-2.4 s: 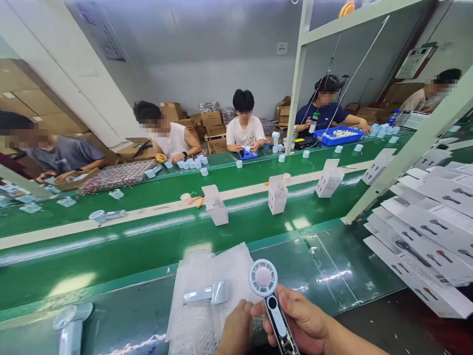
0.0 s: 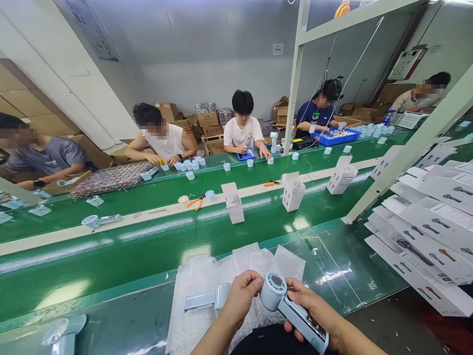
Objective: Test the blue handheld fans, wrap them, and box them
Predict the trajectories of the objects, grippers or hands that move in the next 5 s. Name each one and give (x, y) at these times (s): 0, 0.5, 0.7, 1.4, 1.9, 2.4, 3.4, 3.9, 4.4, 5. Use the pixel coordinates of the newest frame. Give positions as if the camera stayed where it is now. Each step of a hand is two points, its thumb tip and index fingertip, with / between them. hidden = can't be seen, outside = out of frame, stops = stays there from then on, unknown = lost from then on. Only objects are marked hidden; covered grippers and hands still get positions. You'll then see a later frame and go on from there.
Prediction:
light blue handheld fan: (290, 309) (292, 307) (294, 308) (302, 304) (304, 303) (299, 306) hidden hidden (260, 232) (289, 269)
bubble wrap bag: (262, 281) (263, 261) (269, 244) (279, 247) (274, 255) (304, 281) hidden hidden (279, 230) (324, 277)
white fan box: hidden hidden hidden hidden hidden hidden hidden (427, 184) (316, 225) (287, 273)
left hand: (267, 279)/(264, 285) (262, 274)/(268, 279) (265, 280)/(273, 280) (264, 289)/(272, 285) (289, 293)/(295, 297) (291, 286)/(293, 289) unknown
right hand: (287, 289)/(278, 284) (287, 285)/(279, 282) (292, 283)/(282, 282) (306, 288)/(291, 275) (297, 286)/(292, 277) (294, 286)/(290, 292) (372, 220)/(359, 213) (448, 194)/(438, 175) (341, 248)/(335, 212) (287, 289)/(286, 260)

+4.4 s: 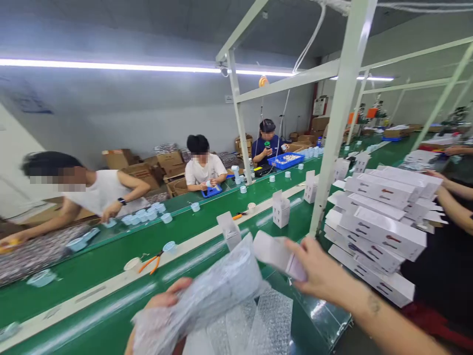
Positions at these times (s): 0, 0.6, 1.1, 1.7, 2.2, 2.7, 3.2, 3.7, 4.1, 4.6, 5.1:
light blue handheld fan: (207, 294) (250, 326) (273, 310) (186, 261) (165, 287) hidden hidden hidden hidden hidden hidden
bubble wrap bag: (203, 296) (250, 326) (273, 310) (186, 259) (165, 285) hidden hidden hidden hidden hidden hidden
white fan box: (279, 255) (265, 327) (271, 310) (188, 264) (170, 289) (187, 269) stops
light blue handheld fan: outside outside outside outside outside outside (291, 302) (300, 334) outside outside outside
bubble wrap bag: hidden hidden hidden hidden hidden outside (283, 337) (267, 297) (227, 344) (183, 352) (200, 342)
left hand: (172, 303)/(183, 298) (239, 310)/(247, 320) (281, 343)/(275, 316) outside outside unknown
right hand: (299, 277)/(286, 240) (265, 350)/(258, 309) (275, 338)/(269, 298) (179, 281)/(198, 253) (161, 313)/(180, 281) outside (295, 303)/(283, 302) (308, 346)/(284, 333) outside/(254, 352) outside/(258, 336) outside/(261, 344)

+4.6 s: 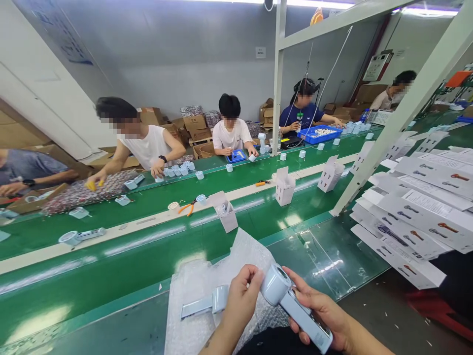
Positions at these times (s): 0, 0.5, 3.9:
light blue handheld fan: (293, 305) (292, 305) outside
bubble wrap bag: (250, 258) (262, 255) outside
left hand: (262, 270)/(262, 279) (253, 290)/(262, 284) outside/(156, 338)
right hand: (294, 293)/(281, 273) (291, 286)/(284, 278) (232, 287)/(232, 281)

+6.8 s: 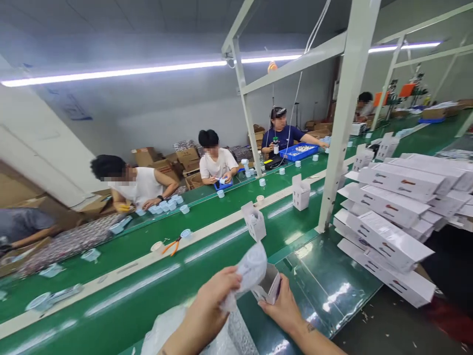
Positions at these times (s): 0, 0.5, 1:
light blue handheld fan: (242, 276) (253, 293) (267, 310)
bubble wrap bag: (244, 274) (254, 293) (267, 310)
white fan box: (330, 256) (275, 300) (274, 311)
left hand: (233, 293)/(240, 292) (236, 309)/(249, 316) (251, 310)/(263, 319)

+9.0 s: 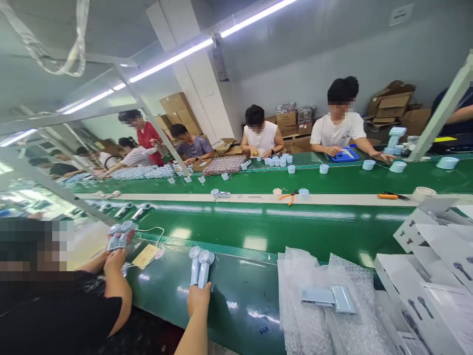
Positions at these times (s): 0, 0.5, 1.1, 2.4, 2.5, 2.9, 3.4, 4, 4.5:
light blue handheld fan: (204, 268) (326, 321) outside outside outside outside outside outside outside
bubble wrap bag: hidden hidden (311, 326) outside outside (334, 336) outside outside outside
left hand: (207, 281)/(203, 287) outside outside outside outside outside outside outside outside

